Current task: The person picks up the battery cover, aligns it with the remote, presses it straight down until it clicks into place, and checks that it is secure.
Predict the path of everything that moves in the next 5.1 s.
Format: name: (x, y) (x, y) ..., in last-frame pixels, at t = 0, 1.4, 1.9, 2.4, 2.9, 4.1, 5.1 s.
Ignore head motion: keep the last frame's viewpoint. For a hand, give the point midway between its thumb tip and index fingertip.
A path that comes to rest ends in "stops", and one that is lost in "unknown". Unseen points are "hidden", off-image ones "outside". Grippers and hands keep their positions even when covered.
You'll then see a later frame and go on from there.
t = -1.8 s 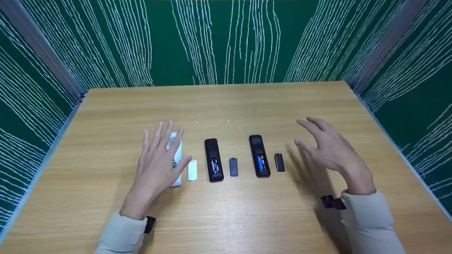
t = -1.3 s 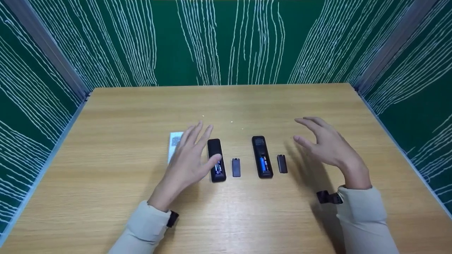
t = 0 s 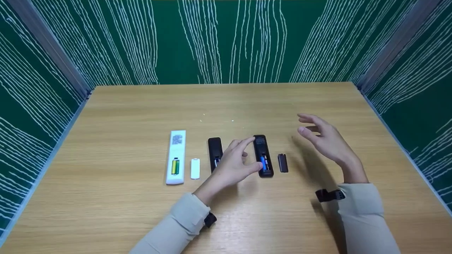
left hand: (268, 149) (272, 159) (270, 161) stops
right hand: (307, 120) (304, 121) (299, 126) (295, 130) (292, 135) (290, 148) (290, 155)

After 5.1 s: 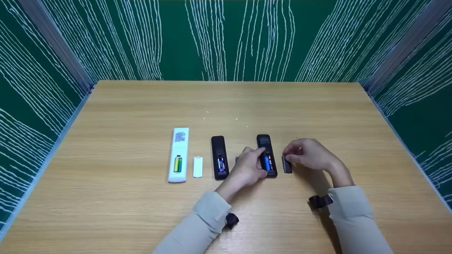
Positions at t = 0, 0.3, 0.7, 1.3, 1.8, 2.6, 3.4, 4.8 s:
black battery cover: (287, 164) (287, 164) (287, 164) (287, 163) (286, 162) (280, 154) (271, 157) (270, 161)
right hand: (294, 156) (294, 156) (294, 156) (296, 154) (295, 153) (290, 145) (281, 148) (279, 151)

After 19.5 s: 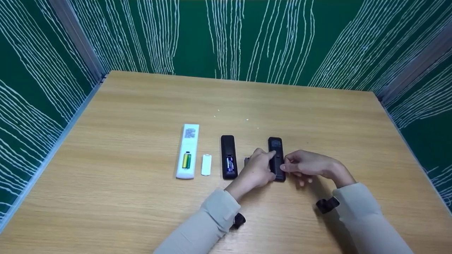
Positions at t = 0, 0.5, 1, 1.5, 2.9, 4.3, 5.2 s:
left hand: (281, 162) (281, 162) (282, 162) (279, 151) (243, 147) (241, 156) (239, 159)
right hand: (295, 170) (295, 166) (295, 165) (295, 155) (277, 141) (264, 139) (260, 141)

